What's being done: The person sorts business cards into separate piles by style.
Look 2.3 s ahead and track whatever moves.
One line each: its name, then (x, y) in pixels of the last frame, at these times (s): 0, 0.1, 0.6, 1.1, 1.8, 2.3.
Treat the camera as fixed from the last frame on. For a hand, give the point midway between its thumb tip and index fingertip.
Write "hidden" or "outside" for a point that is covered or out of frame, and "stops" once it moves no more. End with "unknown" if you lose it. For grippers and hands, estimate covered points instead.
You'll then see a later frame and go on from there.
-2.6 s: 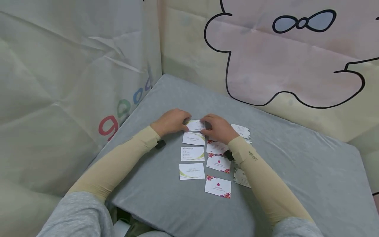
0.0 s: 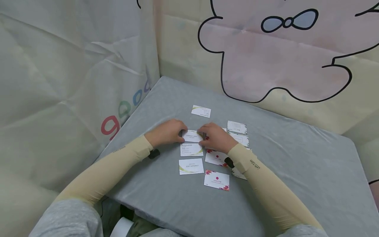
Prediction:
white and yellow business card: (192, 136) (192, 136) (196, 122) (202, 112) stops
left hand: (187, 137) (187, 136) (192, 121) (198, 110) (197, 109) (190, 124)
right hand: (201, 138) (201, 138) (206, 125) (210, 114) (208, 112) (206, 126)

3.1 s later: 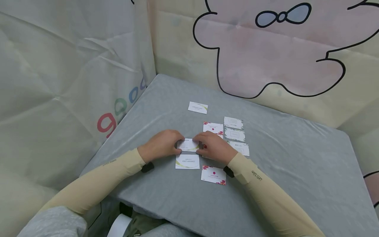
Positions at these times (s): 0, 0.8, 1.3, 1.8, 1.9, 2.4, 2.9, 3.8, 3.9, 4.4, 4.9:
white and yellow business card: (188, 145) (199, 110) stops
white and yellow business card: (187, 161) (187, 161) (187, 161) (187, 161) (187, 161) (187, 161) (187, 161) (188, 160) (188, 160) (191, 149) (196, 119)
left hand: (183, 146) (195, 110) (196, 105) (197, 108) (197, 108) (196, 108) (194, 110) (184, 162) (185, 161) (186, 149) (193, 117)
right hand: (197, 147) (207, 115) (207, 110) (205, 111) (205, 111) (204, 111) (206, 113) (198, 163) (198, 163) (201, 151) (205, 121)

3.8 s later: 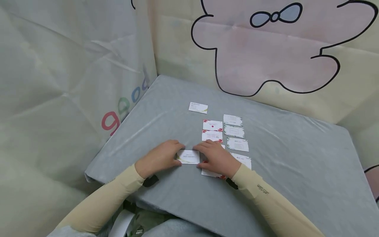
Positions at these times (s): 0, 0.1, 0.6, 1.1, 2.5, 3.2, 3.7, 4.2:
white and yellow business card: (188, 157) (188, 156) (191, 145) (195, 117) (194, 106) stops
left hand: (184, 157) (184, 157) (186, 145) (192, 115) (193, 105) (209, 121) (211, 125) (210, 126)
right hand: (198, 158) (198, 158) (200, 147) (204, 119) (201, 108) (224, 121) (223, 127) (222, 127)

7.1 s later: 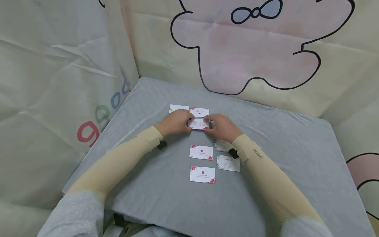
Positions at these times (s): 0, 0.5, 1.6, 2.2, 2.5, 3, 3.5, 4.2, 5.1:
red floral business card: (198, 124) (200, 112) (199, 112) (199, 111) (199, 111) (199, 111) (199, 111) hidden hidden
red floral business card: (201, 152) (201, 152) (201, 152) (201, 152) (201, 152) (202, 151) (200, 130) (199, 111) (198, 112)
left hand: (194, 124) (196, 112) (196, 111) (196, 112) (197, 139) (197, 152) (195, 128) (195, 110) (195, 149)
right hand: (208, 126) (207, 113) (207, 112) (209, 114) (207, 141) (208, 154) (208, 131) (207, 111) (207, 148)

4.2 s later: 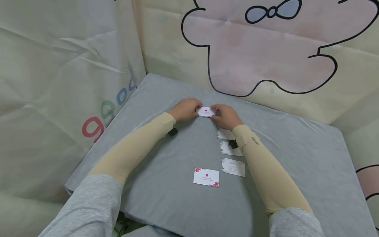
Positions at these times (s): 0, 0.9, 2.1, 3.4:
red floral business card: (206, 177) (206, 177) (206, 145) (206, 112)
left hand: (202, 110) (202, 151) (201, 144) (203, 109)
right hand: (214, 113) (214, 151) (214, 147) (214, 113)

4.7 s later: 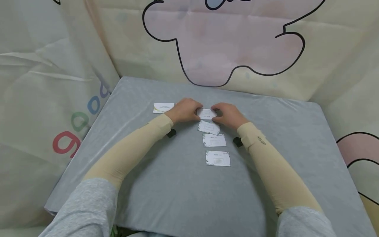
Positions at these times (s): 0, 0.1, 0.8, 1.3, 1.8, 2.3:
green leaf-bordered business card: (208, 127) (208, 127) (208, 127) (209, 127) (208, 125) (207, 110)
left hand: (203, 114) (203, 113) (205, 108) (206, 125) (205, 122) (205, 107)
right hand: (214, 114) (214, 114) (214, 111) (219, 130) (216, 127) (215, 111)

